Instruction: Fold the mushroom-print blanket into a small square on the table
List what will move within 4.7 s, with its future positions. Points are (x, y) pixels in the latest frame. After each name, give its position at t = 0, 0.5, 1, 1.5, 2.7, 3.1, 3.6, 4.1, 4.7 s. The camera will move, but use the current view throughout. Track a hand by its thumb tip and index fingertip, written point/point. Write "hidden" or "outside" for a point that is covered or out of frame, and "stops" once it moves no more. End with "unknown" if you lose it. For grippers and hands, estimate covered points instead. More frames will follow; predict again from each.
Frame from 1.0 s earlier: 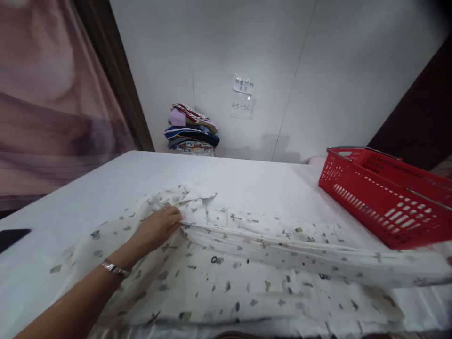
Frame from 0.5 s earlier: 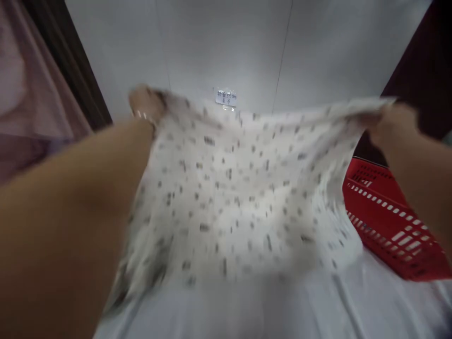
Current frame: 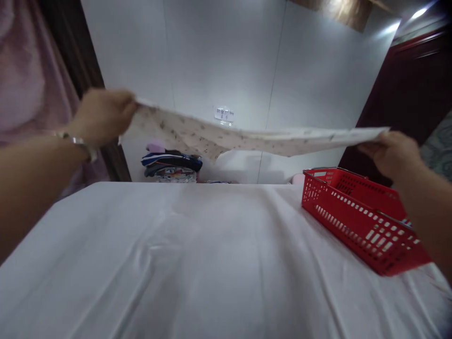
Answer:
white mushroom-print blanket: (240, 140) (228, 236) (234, 248) (241, 261) (223, 246) (213, 243) (189, 241) stops
left hand: (136, 101)/(131, 107) (133, 294)/(153, 288) unknown
right hand: (382, 130)/(373, 131) (356, 258)/(356, 261) unknown

